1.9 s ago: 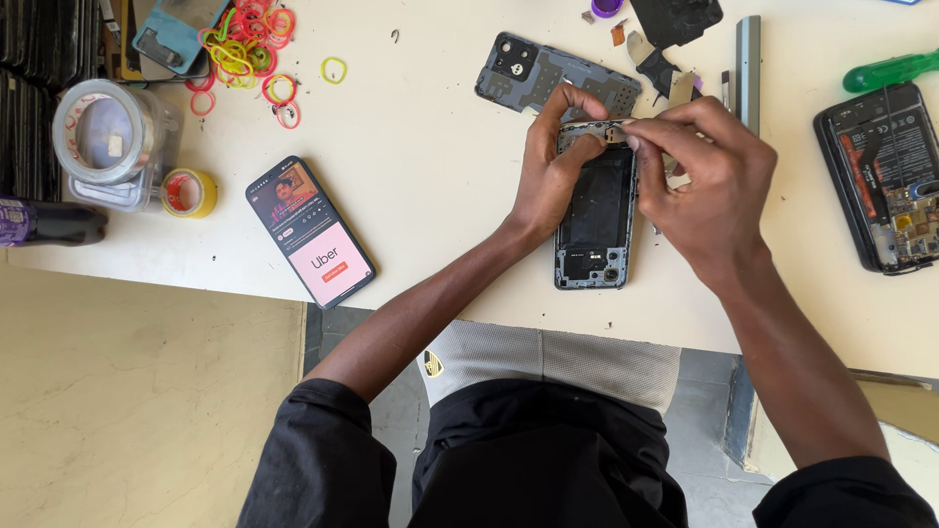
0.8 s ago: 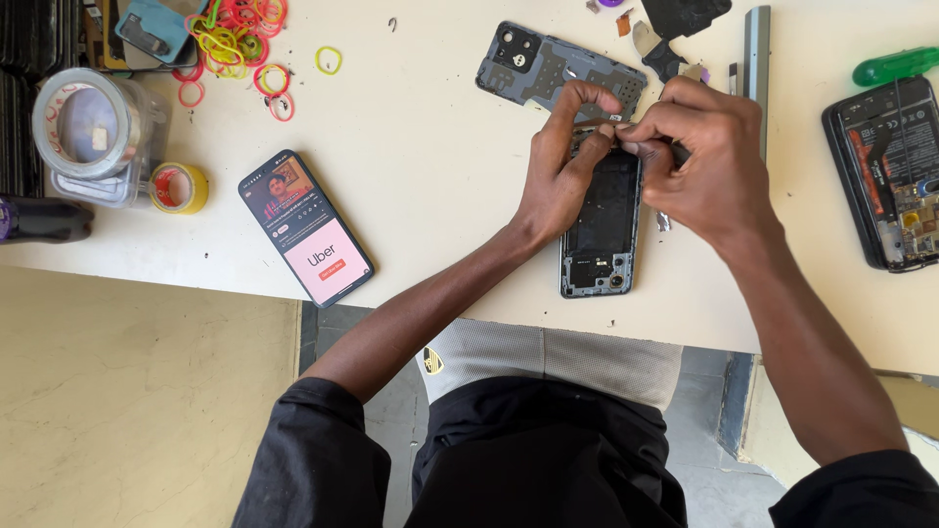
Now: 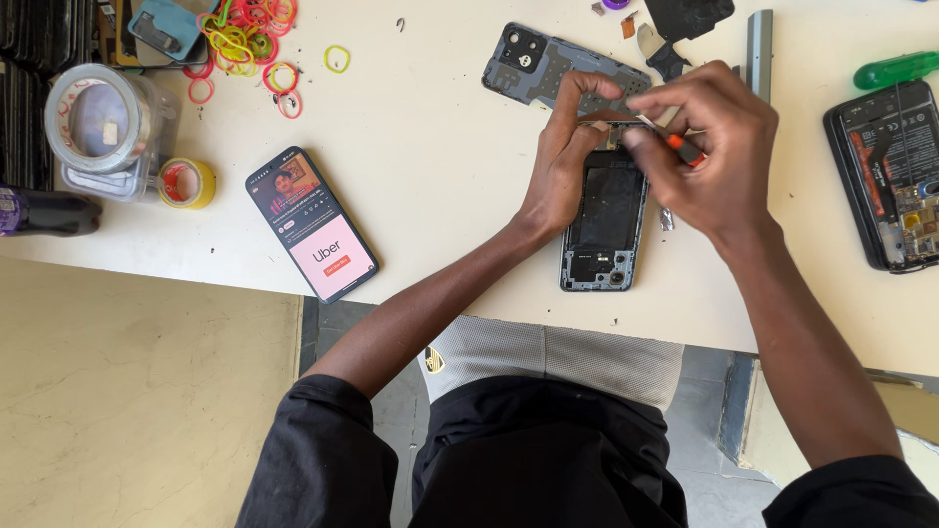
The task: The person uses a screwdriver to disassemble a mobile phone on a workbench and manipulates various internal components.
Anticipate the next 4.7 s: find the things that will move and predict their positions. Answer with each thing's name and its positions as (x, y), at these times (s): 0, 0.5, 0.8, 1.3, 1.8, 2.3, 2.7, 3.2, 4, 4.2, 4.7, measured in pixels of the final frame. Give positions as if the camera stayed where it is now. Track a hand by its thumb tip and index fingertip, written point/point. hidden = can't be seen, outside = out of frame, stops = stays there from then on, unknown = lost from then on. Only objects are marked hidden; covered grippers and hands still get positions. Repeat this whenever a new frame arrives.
opened black phone chassis: (606, 208) (597, 219) (594, 220) (598, 221) (591, 216) (583, 215) (583, 221) (582, 223) (588, 220) stops
orange-handled screwdriver: (673, 141) (650, 142) (654, 153) (659, 146) (681, 147) (681, 145) hidden hidden hidden hidden (684, 145)
left hand: (597, 135)/(611, 98) (635, 96)/(656, 90) (643, 88)/(665, 98) (665, 70)/(670, 91) (639, 72)/(659, 128) (632, 118)/(641, 136) (627, 121)/(634, 144) (621, 127)/(627, 151) (620, 119)/(630, 148) (617, 122)/(630, 146) (613, 113)/(636, 101)
right hand: (641, 128)/(639, 111) (653, 147)/(653, 134) (655, 147)/(655, 129) (665, 155)/(669, 122) (643, 160)/(662, 141) (647, 151)/(664, 140) (638, 158)/(657, 141) (641, 155)/(658, 139) (645, 145)/(659, 136) (642, 142)/(662, 138) (621, 156)/(633, 130)

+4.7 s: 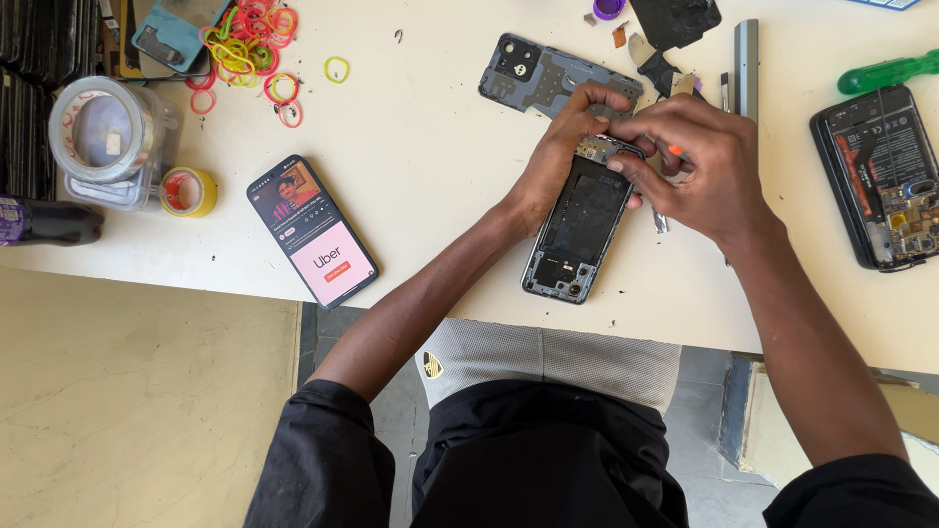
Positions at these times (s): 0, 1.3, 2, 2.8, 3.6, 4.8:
left hand: (603, 120)/(626, 108) (607, 92)/(630, 135) (571, 75)/(621, 121) (583, 88)/(623, 152) (577, 86)/(619, 148) (597, 91)/(618, 161)
right hand: (613, 162)/(623, 136) (654, 135)/(667, 140) (641, 145)/(632, 132) (624, 156)/(609, 140) (642, 161)/(630, 147) (632, 169)/(616, 160)

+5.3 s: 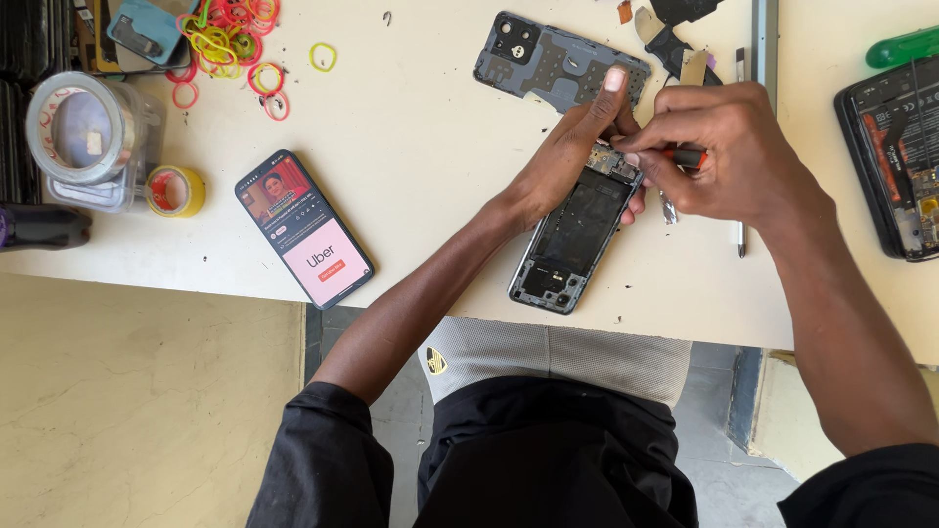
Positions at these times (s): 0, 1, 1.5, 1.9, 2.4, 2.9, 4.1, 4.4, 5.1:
opened black phone chassis: (577, 230) (573, 220) (574, 221) (574, 228) (573, 227) (578, 229) (554, 227) (547, 209) (597, 237)
orange-handled screwdriver: (671, 154) (671, 149) (672, 147) (656, 163) (645, 166) (634, 172) (713, 176) (791, 183) (791, 183)
grey phone inner back cover: (560, 65) (560, 65) (560, 65) (560, 65) (560, 65) (560, 65) (560, 65) (627, 94) (744, 62)
left hand: (613, 62)/(626, 152) (603, 52)/(635, 136) (592, 47)/(646, 119) (595, 72)/(664, 109) (592, 74)/(659, 103) (595, 74)/(649, 91) (520, 9)/(577, 61) outside/(555, 42) (576, 25)/(595, 88)
right hand: (636, 157)/(630, 148) (651, 137)/(637, 127) (623, 151)/(624, 132) (635, 154)/(635, 135) (625, 156)/(633, 139) (634, 149)/(641, 135) (664, 93)/(689, 26) (607, 139)/(639, 11) (777, 3)/outside

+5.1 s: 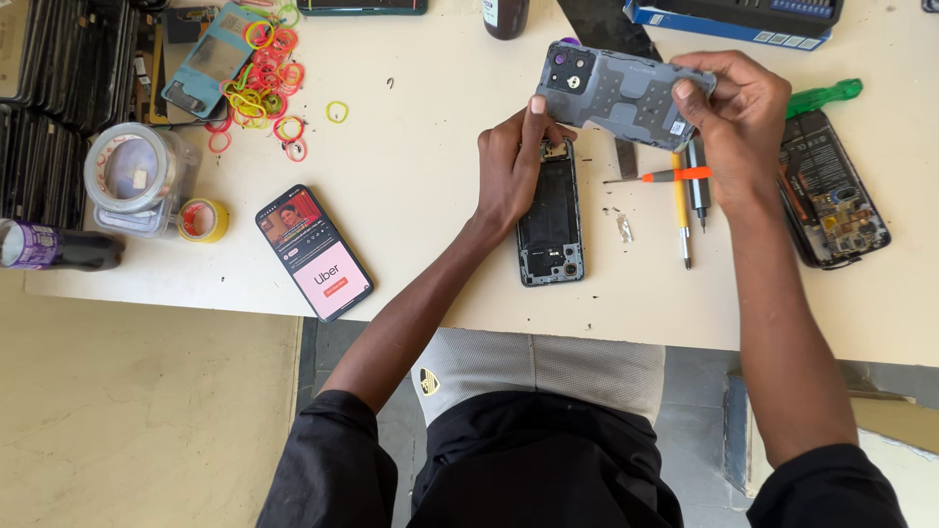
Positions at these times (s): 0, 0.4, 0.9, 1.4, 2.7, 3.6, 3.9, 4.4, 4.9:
opened black phone chassis: (549, 213) (551, 224) (540, 236) stops
grey phone inner back cover: (624, 97) (634, 110) (599, 151) (605, 158) (589, 177) (596, 174) (596, 183) (594, 176) (592, 185)
left hand: (535, 99)/(554, 147) (494, 104)/(537, 143) (574, 139)/(581, 125) (572, 135)/(589, 129) (564, 142)/(562, 136) (561, 139)/(571, 136) (565, 154)/(565, 143) (561, 139)/(566, 136) (567, 151)/(565, 142)
right hand: (670, 86)/(674, 60) (701, 63)/(693, 60) (587, 152)/(630, 68) (649, 94)/(635, 72) (609, 135)/(611, 102) (616, 130)/(620, 98) (610, 139)/(615, 106) (616, 131)/(617, 100) (613, 142)/(614, 108)

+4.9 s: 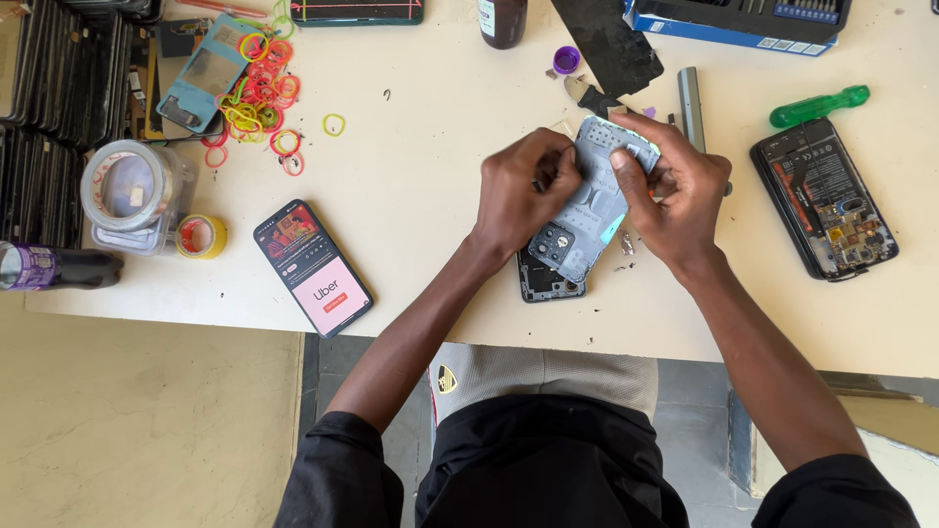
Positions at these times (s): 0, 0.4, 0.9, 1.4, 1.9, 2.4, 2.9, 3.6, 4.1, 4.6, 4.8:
grey phone inner back cover: (596, 198) (594, 202) (592, 207) (600, 199) (595, 202) (582, 213) (578, 213) (578, 216) (586, 213) stops
left hand: (569, 159)/(568, 151) (570, 162)/(561, 161) (573, 163)/(556, 169) (545, 169)/(548, 166) (571, 154)/(577, 146) (563, 142)/(562, 163) (563, 141)/(564, 163) (566, 138)/(560, 168) (565, 152)/(572, 160) (568, 150)/(574, 163) (570, 161)/(575, 161)
right hand: (617, 152)/(619, 117) (593, 169)/(616, 107) (592, 174)/(601, 122) (601, 168)/(620, 114) (592, 173)/(608, 117) (579, 187)/(589, 130) (575, 188)/(583, 132) (575, 193)/(584, 136) (583, 186)/(594, 128) stops

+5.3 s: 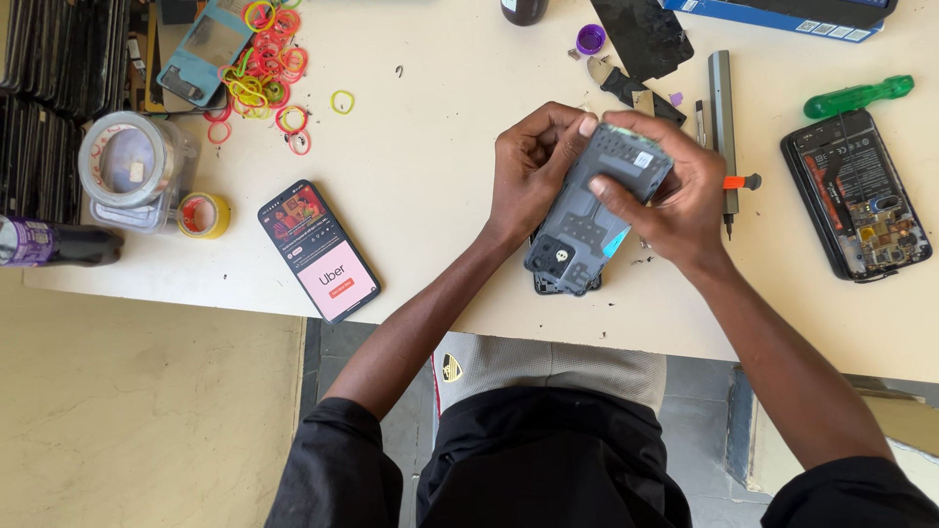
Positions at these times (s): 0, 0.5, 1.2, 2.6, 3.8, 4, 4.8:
left hand: (587, 127)/(597, 134) (592, 133)/(595, 142) (587, 138)/(589, 150) (595, 142)/(599, 146) (592, 156)/(592, 142) (598, 159)/(591, 142) (596, 135)/(610, 132)
right hand: (597, 183)/(610, 124) (601, 180)/(615, 117) (601, 182)/(614, 120) (594, 194)/(615, 100) (599, 211)/(598, 111) (605, 209)/(597, 110) (598, 192)/(611, 99)

